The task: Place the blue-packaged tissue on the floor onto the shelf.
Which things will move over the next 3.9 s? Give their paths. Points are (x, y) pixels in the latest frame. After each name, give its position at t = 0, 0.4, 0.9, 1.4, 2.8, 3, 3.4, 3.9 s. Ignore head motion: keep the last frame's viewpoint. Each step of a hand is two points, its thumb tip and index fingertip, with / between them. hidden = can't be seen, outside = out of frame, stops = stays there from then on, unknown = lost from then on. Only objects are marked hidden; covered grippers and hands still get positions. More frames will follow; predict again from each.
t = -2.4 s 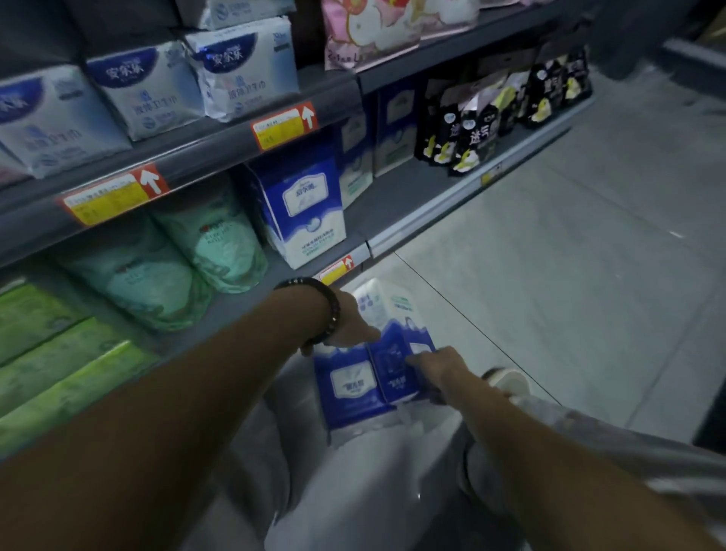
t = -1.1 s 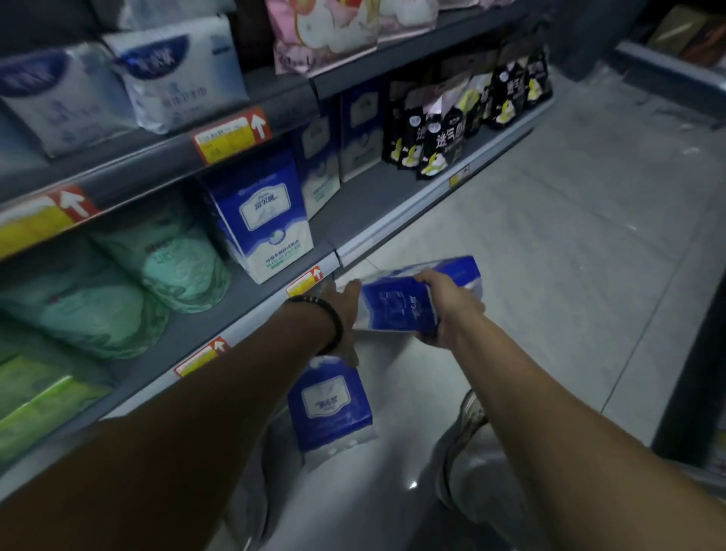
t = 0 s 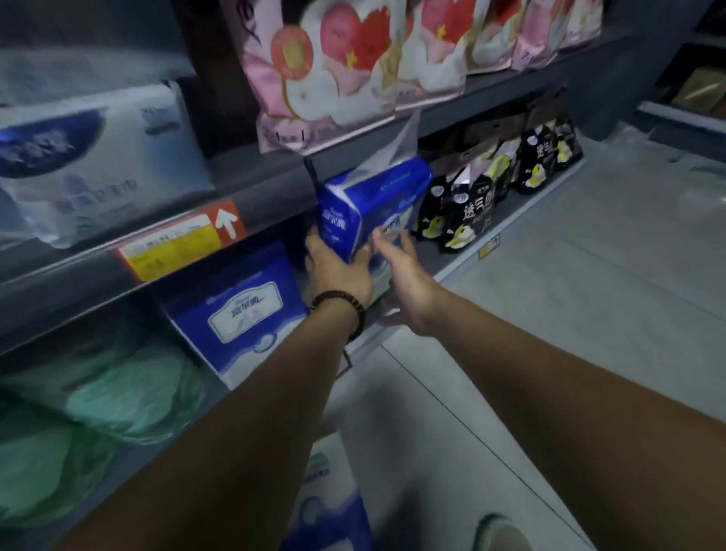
blue and white tissue pack: (374, 214) (343, 234) (340, 250) stops
blue and white tissue pack: (329, 500) (329, 500) (329, 500) (320, 521) (434, 311) (447, 255) (440, 190) (406, 196)
left hand: (371, 239)/(320, 225) (341, 267)/(310, 256) (351, 401)/(346, 386) outside (460, 372)/(391, 303) (471, 287)/(411, 248) (444, 211)/(397, 196) (399, 255)/(392, 218)
right hand: (374, 231)/(404, 234) (343, 258)/(359, 241) (357, 322)/(365, 317) outside (568, 300)/(516, 318) (480, 278)/(481, 286) (442, 200)/(455, 213) (389, 226)/(417, 216)

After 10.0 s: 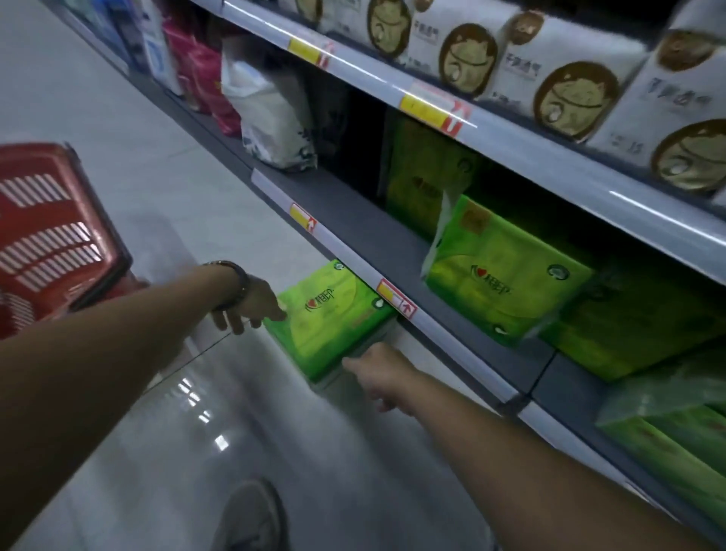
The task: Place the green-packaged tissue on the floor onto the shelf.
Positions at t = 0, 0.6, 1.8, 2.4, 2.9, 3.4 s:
green tissue multipack: (329, 318) (326, 315) (328, 228) (403, 197) (411, 187) (435, 167)
left hand: (285, 317)/(268, 317) (278, 309)/(273, 314) (287, 212)/(280, 201) (393, 174)/(359, 161) (432, 187)/(379, 174) (462, 252)/(443, 254)
right hand: (346, 358)/(356, 370) (293, 353)/(312, 368) (331, 239)/(360, 228) (393, 213)/(440, 204) (400, 251)/(422, 234) (468, 253)/(479, 251)

